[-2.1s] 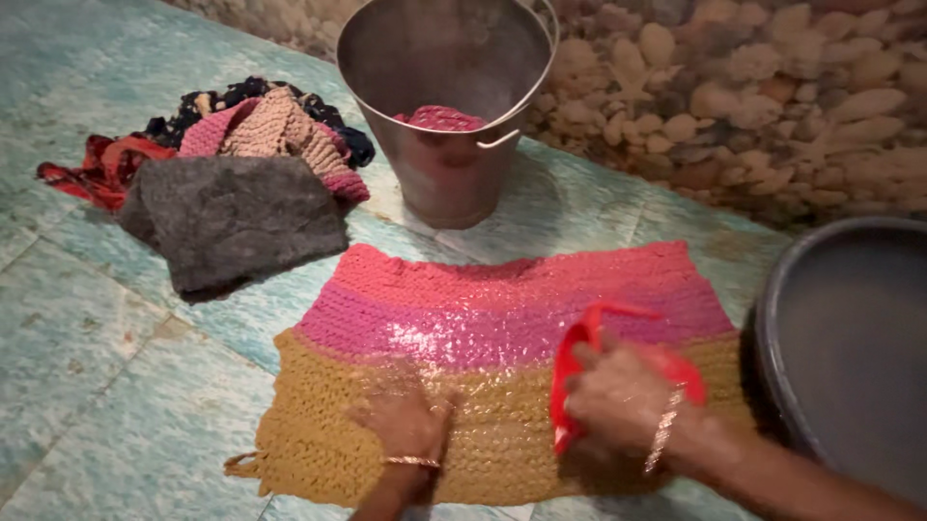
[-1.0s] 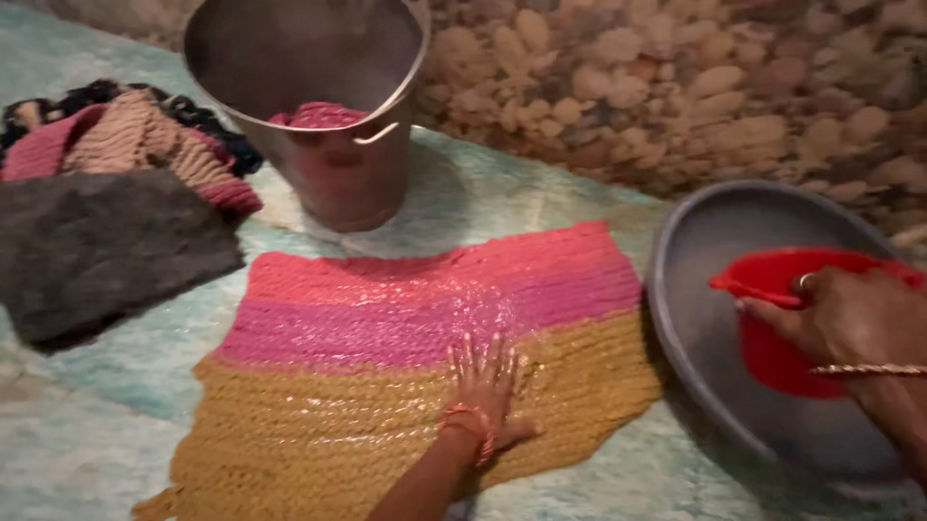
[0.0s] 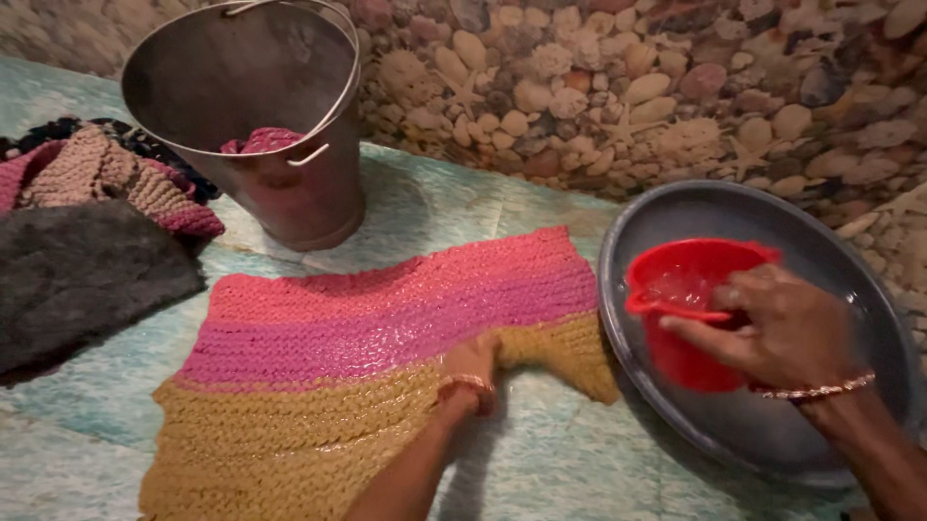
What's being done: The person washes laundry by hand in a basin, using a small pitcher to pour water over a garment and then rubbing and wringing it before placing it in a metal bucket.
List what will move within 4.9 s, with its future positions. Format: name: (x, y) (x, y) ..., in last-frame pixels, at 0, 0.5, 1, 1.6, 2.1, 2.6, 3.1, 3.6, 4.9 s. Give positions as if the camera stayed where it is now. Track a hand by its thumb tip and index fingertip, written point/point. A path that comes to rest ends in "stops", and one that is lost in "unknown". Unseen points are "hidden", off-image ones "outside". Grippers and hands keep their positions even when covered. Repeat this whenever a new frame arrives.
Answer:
red plastic pitcher: (698, 308) (551, 353) (587, 282) (401, 343) (430, 391) (414, 287) (642, 301) (736, 333) (466, 335)
pink, purple and mustard knitted cloth: (369, 369) (362, 368) (366, 372) (361, 366) (367, 366) (343, 360) (370, 346) (394, 345) (394, 347)
left hand: (494, 342)/(477, 351) (498, 365)/(507, 307) (438, 453)/(419, 373) (392, 421)/(375, 375) (339, 423)/(280, 408) (273, 374)/(203, 365) (447, 378)/(423, 331) (508, 357)/(506, 328) (473, 396)/(460, 347)
right hand: (673, 331)/(718, 309) (571, 419)/(577, 385) (566, 329)/(592, 312) (414, 416)/(431, 379) (414, 455)/(414, 443) (365, 366)/(391, 328) (598, 301)/(641, 275) (682, 330)/(720, 323) (468, 392)/(492, 364)

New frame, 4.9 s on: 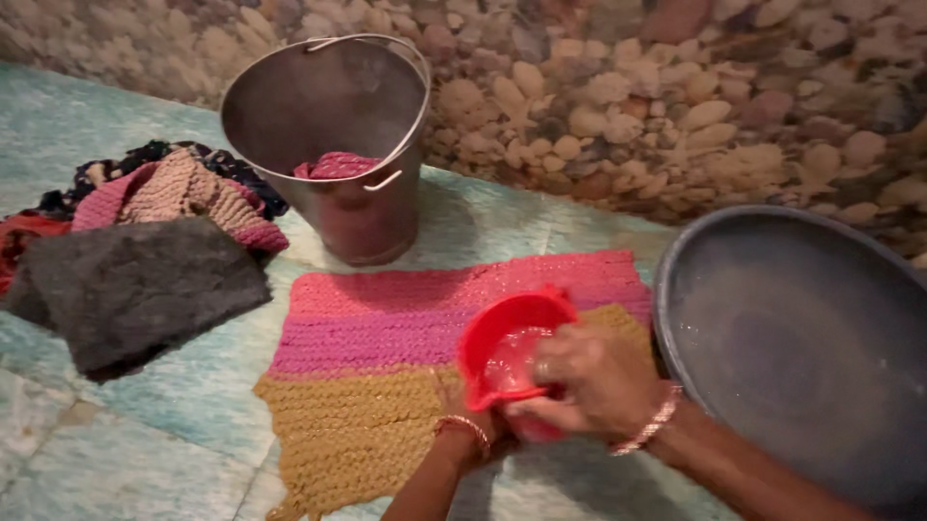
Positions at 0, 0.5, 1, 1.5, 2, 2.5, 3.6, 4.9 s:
red plastic pitcher: (519, 359) (281, 366) (130, 456) stops
pink, purple and mustard knitted cloth: (435, 365) (468, 361) (449, 367) (443, 363) (447, 366) (460, 324) (455, 369) (451, 413)
left hand: (510, 418)/(498, 368) (438, 420)/(433, 386) (424, 433)/(417, 387) (356, 362)/(297, 366) (428, 318)/(402, 346) (420, 297)/(421, 340) (453, 309)/(445, 331) (460, 411)/(431, 383)
right hand: (522, 416)/(545, 388) (295, 404)/(300, 387) (190, 467)/(170, 440) (500, 325)/(562, 294) (457, 352)/(478, 334) (497, 345)/(489, 335) (462, 344)/(469, 328) (447, 427)/(448, 387)

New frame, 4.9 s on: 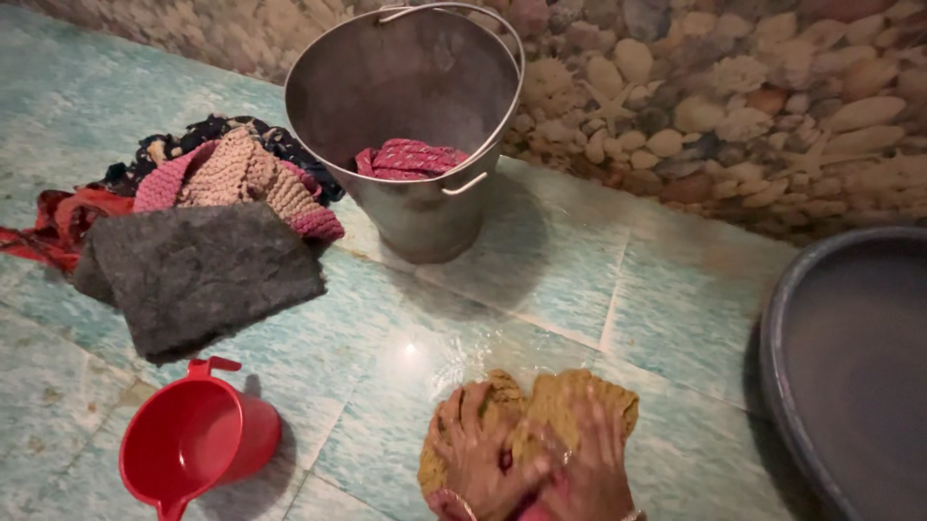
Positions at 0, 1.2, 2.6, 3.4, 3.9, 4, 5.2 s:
pink, purple and mustard knitted cloth: (529, 441) (528, 455) (516, 395) (543, 431) (542, 449) (541, 437) (547, 410)
left hand: (540, 441)/(505, 401) (505, 363)/(489, 361) (492, 304)/(488, 318) (523, 373)/(496, 362) (538, 435)/(508, 402) (534, 419)/(510, 396) (544, 400)/(529, 363)
right hand: (525, 457)/(527, 411) (571, 368)/(567, 360) (537, 344)/(546, 324) (533, 431)/(539, 390) (523, 434)/(530, 373) (527, 417)/(533, 372) (540, 437)/(555, 383)

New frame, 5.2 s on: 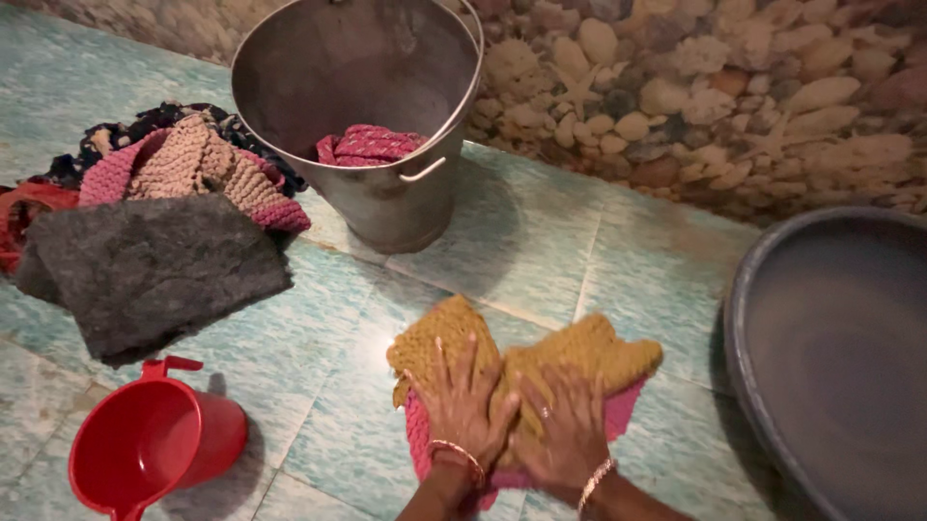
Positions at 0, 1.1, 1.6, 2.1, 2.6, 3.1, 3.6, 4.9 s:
red plastic pitcher: (154, 441) (154, 441) (147, 441) (259, 381) (587, 384) (618, 450) (695, 392) outside
pink, purple and mustard knitted cloth: (519, 398) (524, 373) (522, 366) (528, 365) (493, 382) (477, 371) (498, 397) (547, 383)
left hand: (514, 389)/(499, 352) (424, 387)/(432, 369) (329, 486)/(332, 445) (429, 437)/(425, 385) (526, 405)/(498, 344) (526, 363)/(518, 344) (548, 349)/(552, 345) (584, 379)/(580, 357)
right hand: (512, 426)/(525, 371) (355, 317)/(366, 297) (214, 457)/(178, 449) (300, 402)/(276, 392) (554, 350)/(541, 319) (588, 445)/(582, 416) (579, 421)/(595, 389) outside

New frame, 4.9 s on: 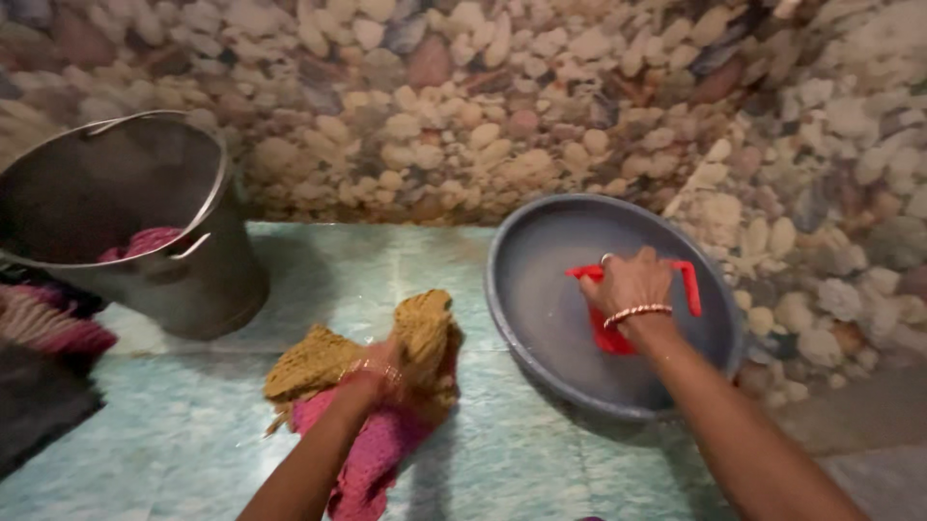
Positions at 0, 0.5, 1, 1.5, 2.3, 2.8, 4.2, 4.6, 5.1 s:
red plastic pitcher: (626, 304) (649, 329) (579, 304) (501, 301) (466, 325) (406, 347) (90, 447) (108, 449) (108, 449)
pink, purple and mustard knitted cloth: (380, 394) (377, 387) (371, 389) (374, 389) (372, 398) (360, 413) (389, 381) (374, 395) (377, 390)
left hand: (400, 377)/(397, 361) (406, 418)/(388, 376) (415, 416)/(389, 382) (397, 319)/(396, 304) (358, 354)/(358, 327) (384, 368)/(379, 360) (365, 421)/(367, 399) (349, 407)/(351, 387) (344, 321)/(357, 315)
right hand: (580, 282)/(607, 272) (593, 349)/(600, 341) (558, 312)/(579, 307) (487, 326)/(506, 299) (450, 359)/(463, 339) (402, 403)/(414, 371) (176, 452)/(154, 446) (280, 389)/(263, 351) (383, 368)/(394, 332)

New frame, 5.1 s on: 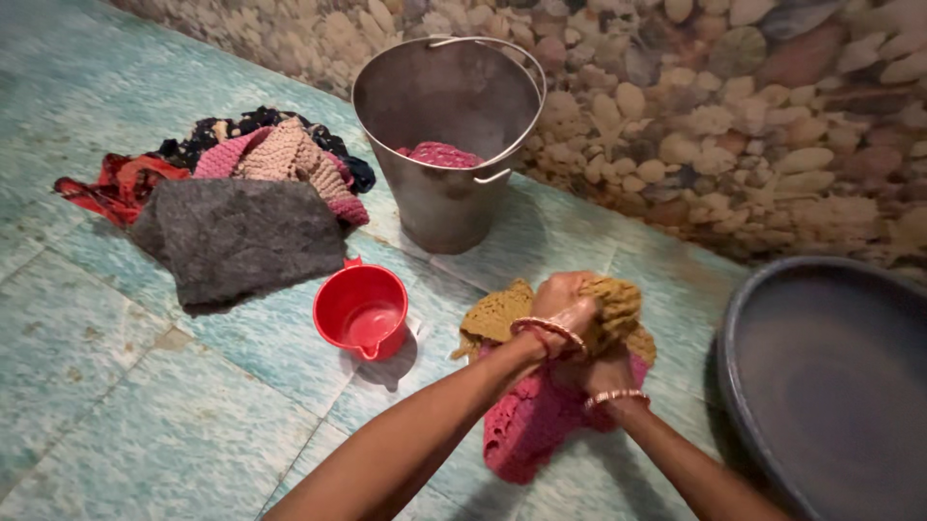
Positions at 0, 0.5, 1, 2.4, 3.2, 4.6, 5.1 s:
pink, purple and mustard knitted cloth: (553, 369) (630, 273) (552, 343) (502, 370) (537, 380) (522, 408) (528, 405)
left hand: (582, 298)/(593, 298) (606, 312)/(565, 203) (555, 389)/(548, 329) (520, 286)/(485, 288) (570, 373)/(548, 352) (513, 328)/(512, 360) (569, 405)/(541, 360)
right hand: (566, 352)/(587, 323) (662, 225)/(666, 210) (590, 329)/(568, 318) (512, 288)/(524, 295) (537, 374)/(554, 329) (531, 387)/(544, 362) (545, 405)/(548, 361)

